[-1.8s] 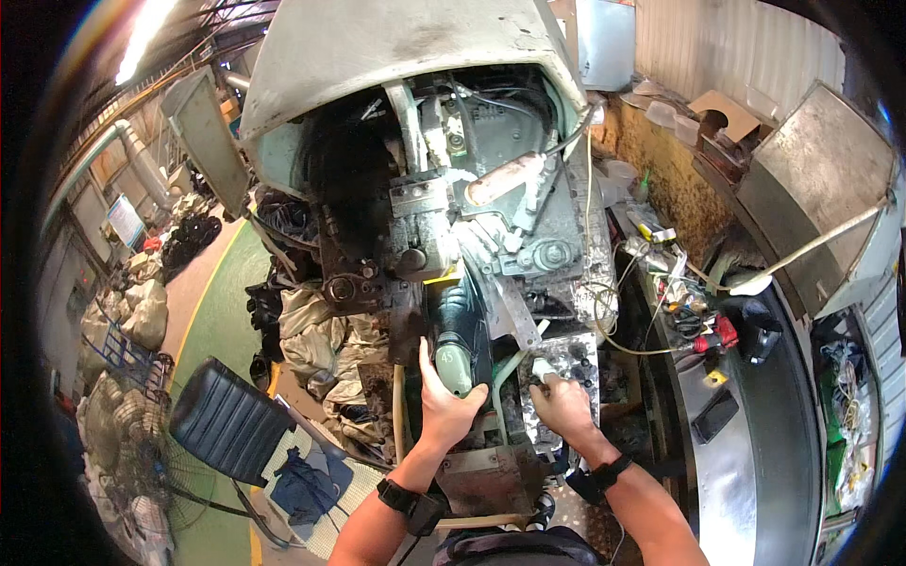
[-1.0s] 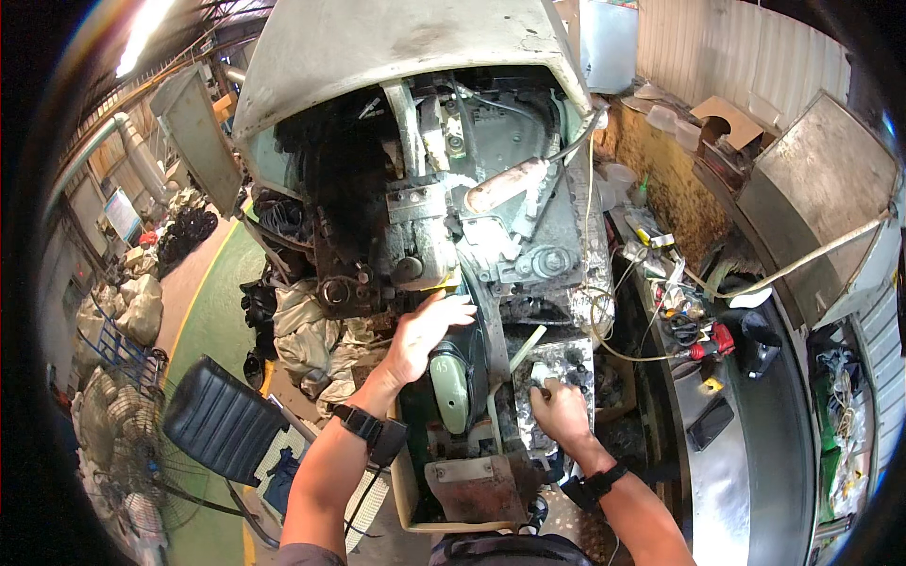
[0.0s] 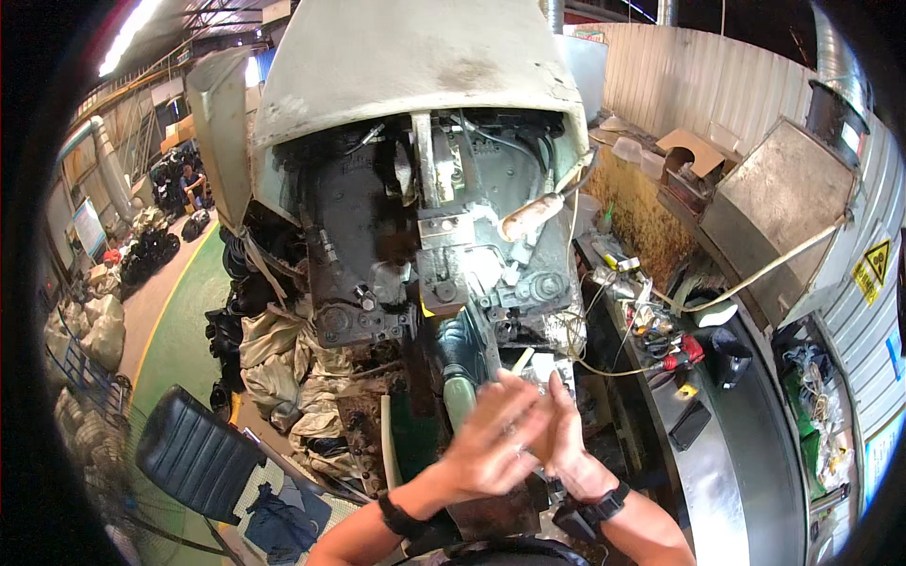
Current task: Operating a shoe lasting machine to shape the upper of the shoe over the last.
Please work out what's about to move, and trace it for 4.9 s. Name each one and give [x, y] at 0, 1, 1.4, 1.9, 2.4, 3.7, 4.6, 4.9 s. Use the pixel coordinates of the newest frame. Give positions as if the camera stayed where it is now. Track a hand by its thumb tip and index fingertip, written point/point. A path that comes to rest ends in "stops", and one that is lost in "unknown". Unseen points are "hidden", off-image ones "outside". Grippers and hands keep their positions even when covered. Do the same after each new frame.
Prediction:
black leather shoe on green last: [460, 365] [457, 361] [486, 451] [668, 483] [763, 565] hidden hidden hidden
black leather shoe upper: [728, 357] [728, 357] [728, 357] [728, 357] [728, 357] [730, 491] [728, 527] [732, 536]
green shoe last with white insole: [716, 313] [716, 313] [716, 313] [716, 313] [716, 313] [716, 313] [752, 429] [747, 490]
left hand: [532, 459]/[541, 414] [401, 375]/[395, 357] [441, 370]/[453, 369] [676, 477]/[671, 417] [666, 489]/[663, 478] [753, 395]/[754, 386] [721, 455]/[742, 448] [704, 539]/[713, 543]
right hand: [556, 379]/[508, 381] [459, 424]/[486, 385] [528, 550]/[580, 483] [627, 564]/[693, 515] outside [739, 523]/[733, 525] [741, 560]/[730, 549] outside/[732, 563]

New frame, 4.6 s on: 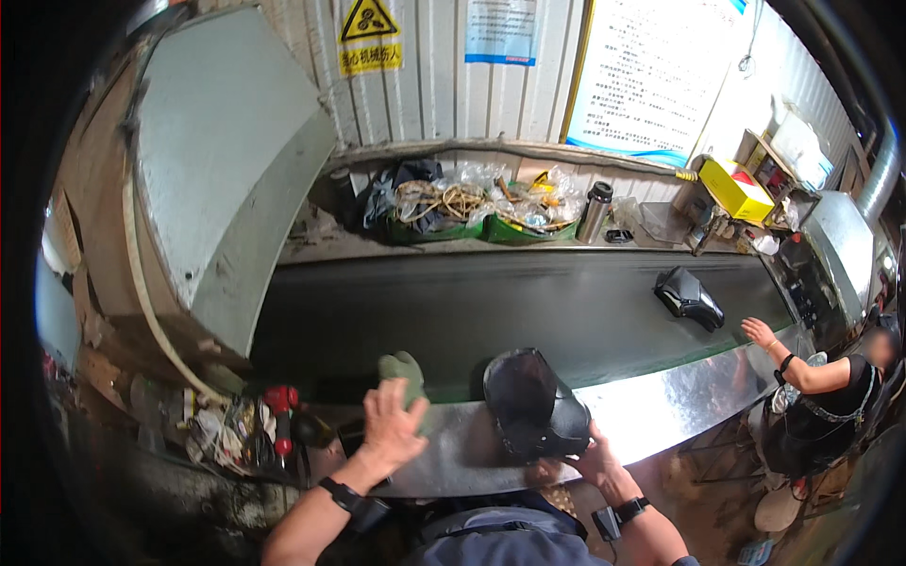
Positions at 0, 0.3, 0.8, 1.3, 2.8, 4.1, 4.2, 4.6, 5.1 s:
black leather shoe upper: [535, 408] [551, 405] [496, 447] [494, 459] [494, 470] [406, 564] outside outside outside
green shoe last with white insole: [403, 385] [484, 441] [510, 464] [534, 482] [540, 481] outside outside hidden hidden
left hand: [419, 436]/[423, 406] [524, 496]/[537, 486] [455, 398]/[459, 404] [448, 403]/[445, 420] [510, 449]/[507, 450] outside outside unknown
right hand: [593, 420]/[567, 421] [610, 415]/[591, 416] [540, 512]/[541, 493] [536, 510]/[543, 459] [551, 471]/[542, 459] outside/[392, 564] outside outside outside

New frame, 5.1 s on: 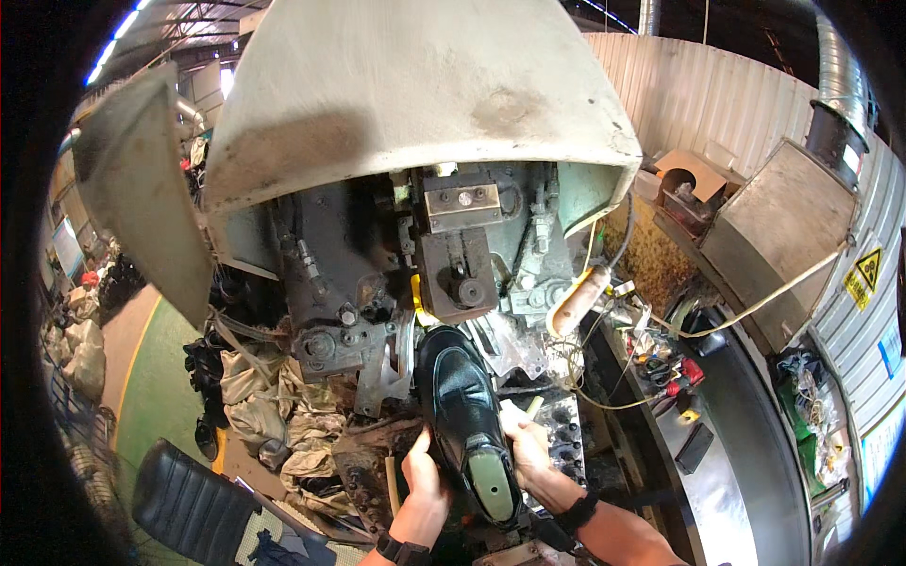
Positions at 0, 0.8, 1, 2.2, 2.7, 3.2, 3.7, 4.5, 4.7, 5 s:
black leather shoe upper: [464, 410] [464, 423] [464, 424] [469, 418] [469, 418] [455, 404] [468, 418] [581, 453] stops
green shoe last with white insole: [490, 481] [500, 481] [501, 480] [497, 481] [497, 481] [494, 468] [515, 480] [617, 509] stops
left hand: [425, 425]/[447, 418] [427, 427]/[447, 417] [427, 425]/[444, 416] [374, 536]/[365, 527] [377, 486]/[368, 474] [508, 467]/[452, 433] [501, 461]/[456, 432] [452, 431]/[445, 451] [474, 443]/[469, 444] [502, 460]/[493, 432]
right hand: [502, 412]/[494, 412] [497, 409]/[487, 404] [493, 405]/[483, 396] [598, 495]/[598, 494] [604, 446]/[597, 443] [541, 463]/[545, 458] [541, 463]/[548, 463] stops

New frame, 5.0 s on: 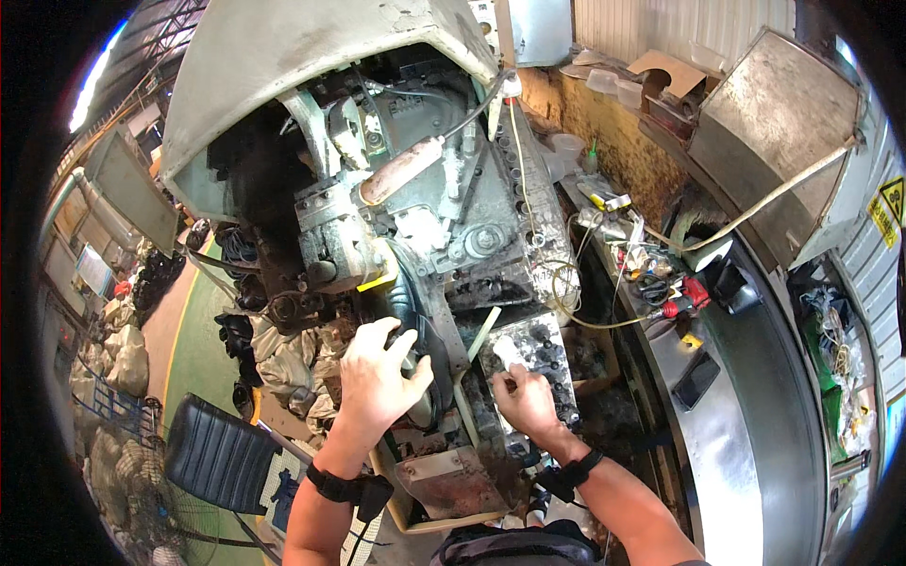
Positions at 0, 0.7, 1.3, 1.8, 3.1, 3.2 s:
black leather shoe upper: [411, 323] [411, 323] [349, 328] [443, 445] [815, 552] [815, 552]
green shoe last with white insole: [422, 405] [422, 405] [357, 384] outside hidden hidden
left hand: [424, 363]/[410, 332] [434, 369]/[417, 342] [354, 373]/[361, 366] [446, 380]/[437, 340] [693, 412]/[699, 404] [704, 404]/[711, 397]
right hand: [498, 377]/[507, 381] [501, 377]/[509, 380] [417, 390]/[446, 343] [541, 529]/[564, 493] [677, 490]/[691, 474] [679, 496]/[694, 479]

